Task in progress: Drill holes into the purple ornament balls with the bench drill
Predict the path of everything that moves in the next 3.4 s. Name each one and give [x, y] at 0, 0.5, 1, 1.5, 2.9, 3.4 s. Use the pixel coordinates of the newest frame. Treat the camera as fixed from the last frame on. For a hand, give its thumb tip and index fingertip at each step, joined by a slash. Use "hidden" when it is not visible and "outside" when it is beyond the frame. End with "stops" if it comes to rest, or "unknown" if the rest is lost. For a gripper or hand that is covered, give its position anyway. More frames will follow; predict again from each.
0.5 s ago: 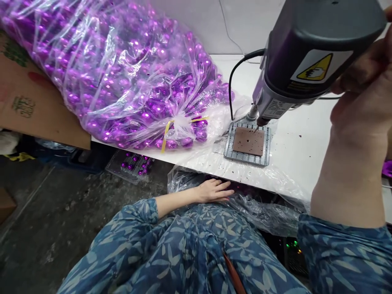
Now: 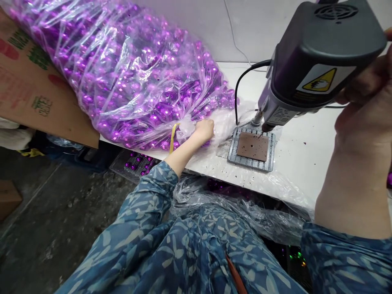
shiny purple ornament ball: [212, 126] [221, 121] [242, 139] [250, 138] [255, 143] [255, 143]
bench drill feed lever: hidden hidden [333, 102] [334, 104] [328, 112] [323, 118]
left hand: [209, 132]/[213, 128] [217, 114]/[222, 109] [240, 132]/[242, 130] [252, 139]/[247, 133] [256, 151]/[254, 137] [255, 151]/[254, 137]

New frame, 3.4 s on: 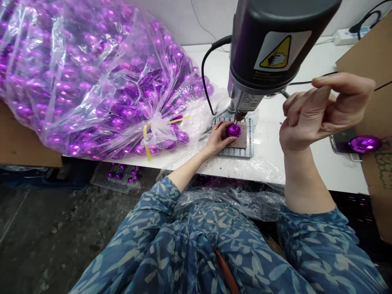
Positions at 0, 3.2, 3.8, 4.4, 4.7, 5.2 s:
shiny purple ornament ball: hidden [209, 129] [223, 127] [232, 129] stops
bench drill feed lever: [288, 96] [296, 79] [294, 81] stops
left hand: [236, 138]/[233, 124] [205, 118]/[215, 124] [225, 128]/[218, 121] [234, 136]/[230, 122] [238, 136]/[233, 124] [239, 138]/[233, 125]
right hand: [317, 89]/[309, 85] outside outside outside outside outside

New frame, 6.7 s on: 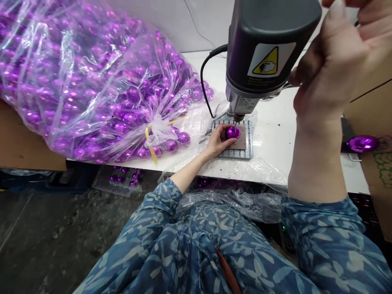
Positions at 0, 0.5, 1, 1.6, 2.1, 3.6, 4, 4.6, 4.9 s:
shiny purple ornament ball: [233, 132] [216, 185] hidden hidden hidden hidden hidden hidden hidden
shiny purple ornament ball: hidden hidden hidden [192, 120] [193, 122] [227, 128] [229, 130] [233, 132] [232, 132]
bench drill feed lever: [289, 83] [292, 79] [296, 74] [294, 74] [294, 74] [289, 82] [289, 81] [289, 80] [289, 85]
left hand: [237, 139]/[232, 127] [218, 203]/[222, 190] [183, 112]/[188, 107] [197, 127]/[198, 115] [187, 111]/[196, 116] [229, 134]/[226, 123] unknown

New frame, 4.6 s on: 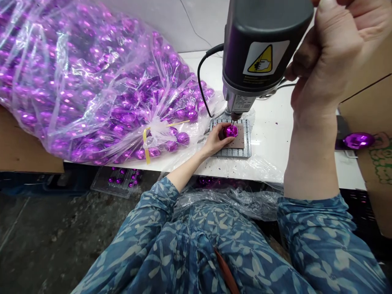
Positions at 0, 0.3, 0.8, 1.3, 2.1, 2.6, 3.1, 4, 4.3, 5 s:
shiny purple ornament ball: [231, 131] [231, 132] [231, 132] [231, 132] [232, 132] [223, 186] hidden hidden hidden hidden
shiny purple ornament ball: hidden hidden hidden hidden hidden hidden hidden hidden [192, 114] [214, 136]
bench drill feed lever: [284, 79] [284, 83] [278, 91] [277, 97] [276, 97] [285, 78] [290, 74] [289, 74] [288, 74] [285, 78]
left hand: [235, 138]/[231, 125] [235, 139]/[231, 126] [235, 139]/[231, 126] [235, 139]/[231, 126] [235, 139]/[231, 126] [228, 193]/[227, 178] [216, 169]/[216, 164] [198, 121]/[196, 111] [197, 121]/[192, 102] [209, 128]/[215, 126]
right hand: outside/[321, 2] outside/[315, 12] [313, 56]/[301, 55] [302, 91]/[295, 86] [298, 93]/[293, 88] outside/[310, 5] outside/[311, 1] outside outside outside/[315, 9]

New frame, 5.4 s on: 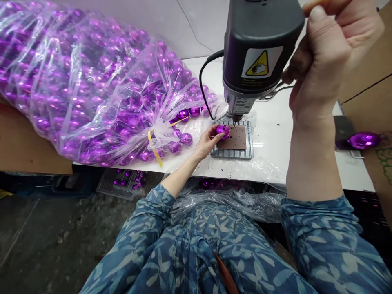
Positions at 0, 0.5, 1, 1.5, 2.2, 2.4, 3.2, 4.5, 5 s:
shiny purple ornament ball: [222, 132] [227, 131] [232, 133] [233, 133] [233, 133] [233, 133] [234, 132] hidden hidden
shiny purple ornament ball: [183, 116] [183, 116] [183, 116] [183, 116] [183, 116] [183, 116] [183, 116] hidden [193, 116]
bench drill feed lever: [282, 82] [282, 82] [281, 83] [279, 87] [273, 98] [273, 99] [275, 92] hidden hidden
left hand: [224, 133]/[222, 125] [229, 135]/[227, 123] [236, 141]/[233, 127] [236, 141]/[234, 127] [236, 141]/[234, 127] [236, 141]/[234, 127] [236, 140]/[233, 127] [186, 117]/[192, 112] [196, 117]/[196, 107]
right hand: [313, 8]/[306, 17] [312, 7]/[307, 14] [308, 3]/[310, 15] [314, 14]/[303, 23] [298, 85]/[293, 83] [296, 97]/[291, 94] [309, 60]/[300, 63] unknown

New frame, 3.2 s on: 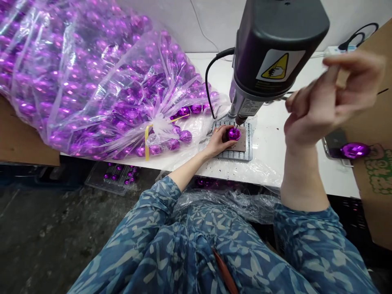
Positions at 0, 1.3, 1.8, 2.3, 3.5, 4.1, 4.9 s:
shiny purple ornament ball: [184, 112] hidden [196, 115] [216, 134] [233, 135] stops
bench drill feed lever: [286, 99] hidden hidden [293, 88] [291, 91] [286, 100] [281, 106]
left hand: [236, 142]/[234, 129] [186, 114]/[193, 110] [198, 115]/[199, 105] [215, 130]/[217, 124] [234, 142]/[234, 128] stops

